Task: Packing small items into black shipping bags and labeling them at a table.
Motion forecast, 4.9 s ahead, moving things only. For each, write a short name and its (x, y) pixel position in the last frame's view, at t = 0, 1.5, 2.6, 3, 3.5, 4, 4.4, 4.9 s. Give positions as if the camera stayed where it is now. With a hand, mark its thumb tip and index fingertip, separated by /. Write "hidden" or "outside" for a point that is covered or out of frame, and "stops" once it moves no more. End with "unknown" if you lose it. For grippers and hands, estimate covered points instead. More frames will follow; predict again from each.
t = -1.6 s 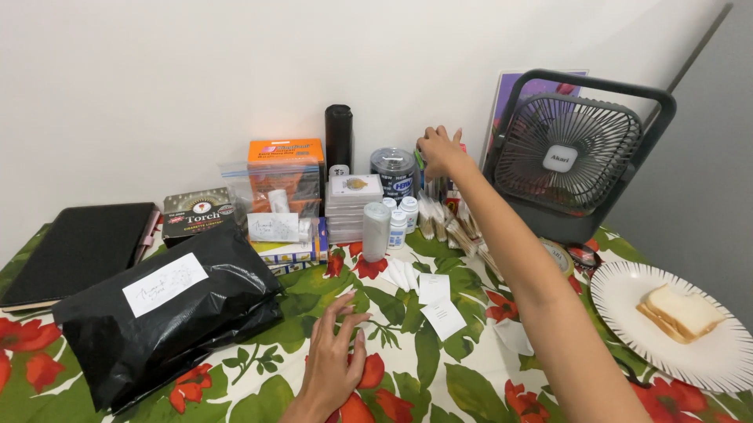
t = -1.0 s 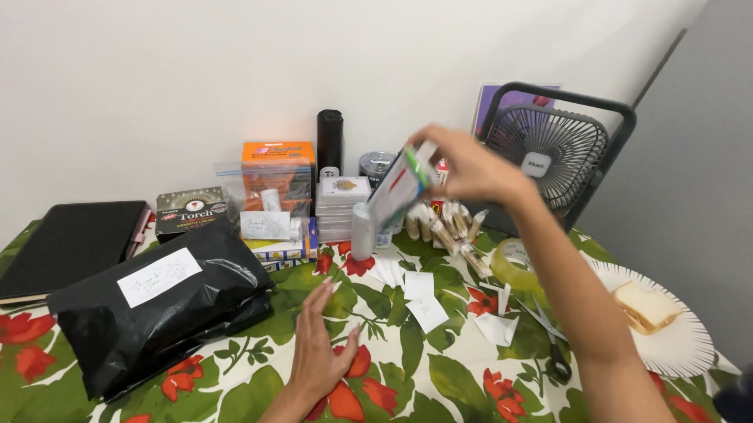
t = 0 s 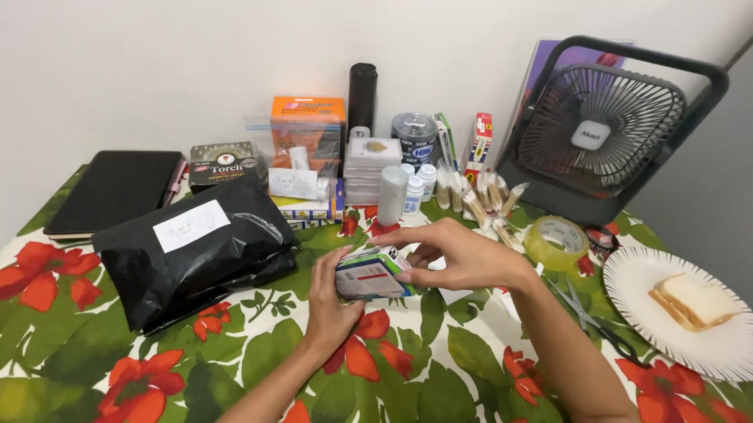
left hand: (366, 295)/(347, 248) (355, 294)/(343, 253) (362, 298)/(347, 254) (371, 302)/(339, 248) (375, 301)/(364, 276) (359, 257)/(356, 229) (396, 294)/(359, 223) (383, 303)/(372, 249)
right hand: (401, 274)/(369, 245) (406, 279)/(376, 249) (394, 270)/(379, 235) (391, 256)/(374, 237) (389, 253)/(374, 231) (383, 251)/(370, 229) (388, 246)/(376, 224) (395, 271)/(387, 257)

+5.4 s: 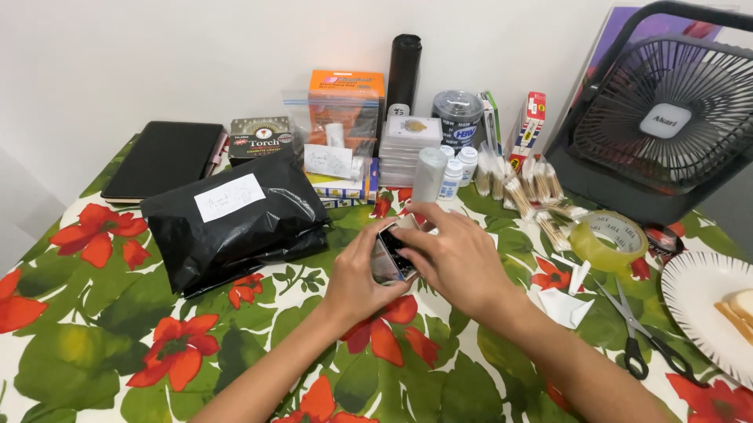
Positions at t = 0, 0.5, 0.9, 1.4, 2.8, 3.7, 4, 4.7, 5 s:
green and white pen box: (393, 253) (396, 252) (391, 246) (394, 254) (400, 267) (401, 263) (398, 251) stops
black pen: hidden hidden (461, 208) (435, 325) stops
black pen: hidden hidden hidden hidden hidden hidden (496, 223) (448, 320) (451, 316)
left hand: (412, 279)/(393, 224) (413, 281)/(399, 226) (411, 270)/(386, 214) (415, 279)/(393, 218) (414, 289)/(412, 231) (418, 285)/(407, 227) (419, 277)/(397, 219) stops
right hand: (406, 252)/(398, 239) (403, 253)/(398, 246) (499, 209)/(494, 194) (420, 286)/(423, 281) (415, 259)/(408, 251) (410, 254)/(409, 245) (554, 212)/(551, 202) (435, 279)/(423, 279) (441, 286)/(431, 282)

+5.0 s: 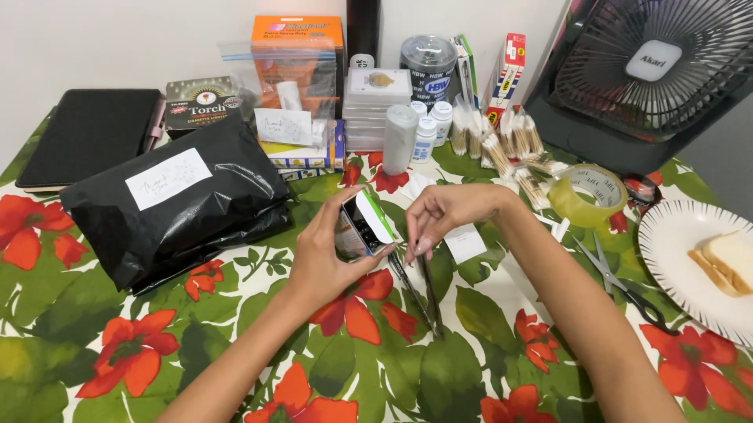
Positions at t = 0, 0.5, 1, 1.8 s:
black pen: (428, 289) (431, 266) (484, 41) (419, 43)
left hand: (391, 252)/(358, 191) (390, 254)/(358, 191) (394, 258)/(366, 192) (390, 259)/(370, 202)
right hand: (417, 256)/(406, 252) (414, 231)/(410, 219) (517, 51)/(530, 50) (365, 261)/(348, 244)

